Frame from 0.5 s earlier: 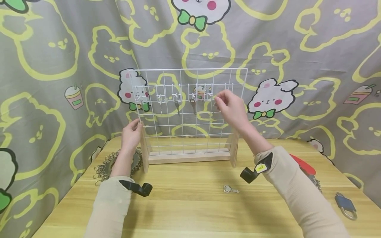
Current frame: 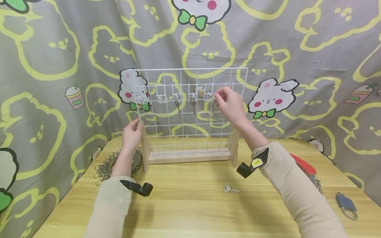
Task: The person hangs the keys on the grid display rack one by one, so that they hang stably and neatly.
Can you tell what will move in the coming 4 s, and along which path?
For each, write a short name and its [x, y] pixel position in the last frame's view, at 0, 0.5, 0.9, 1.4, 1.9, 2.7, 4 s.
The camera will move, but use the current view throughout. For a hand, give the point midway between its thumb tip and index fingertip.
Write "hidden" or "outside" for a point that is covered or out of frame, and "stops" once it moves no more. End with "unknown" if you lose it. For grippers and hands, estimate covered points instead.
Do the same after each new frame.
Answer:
right hand: [216, 95] [217, 98] [221, 111] [226, 141] [231, 165] [231, 190] [234, 182]

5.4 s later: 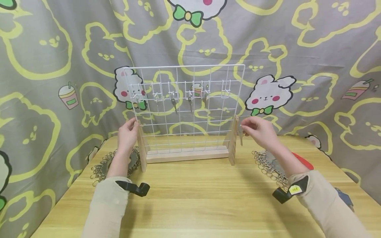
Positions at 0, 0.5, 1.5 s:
small silver key: [241, 136] [239, 110] [231, 101]
right hand: [243, 127] [240, 102] [233, 92]

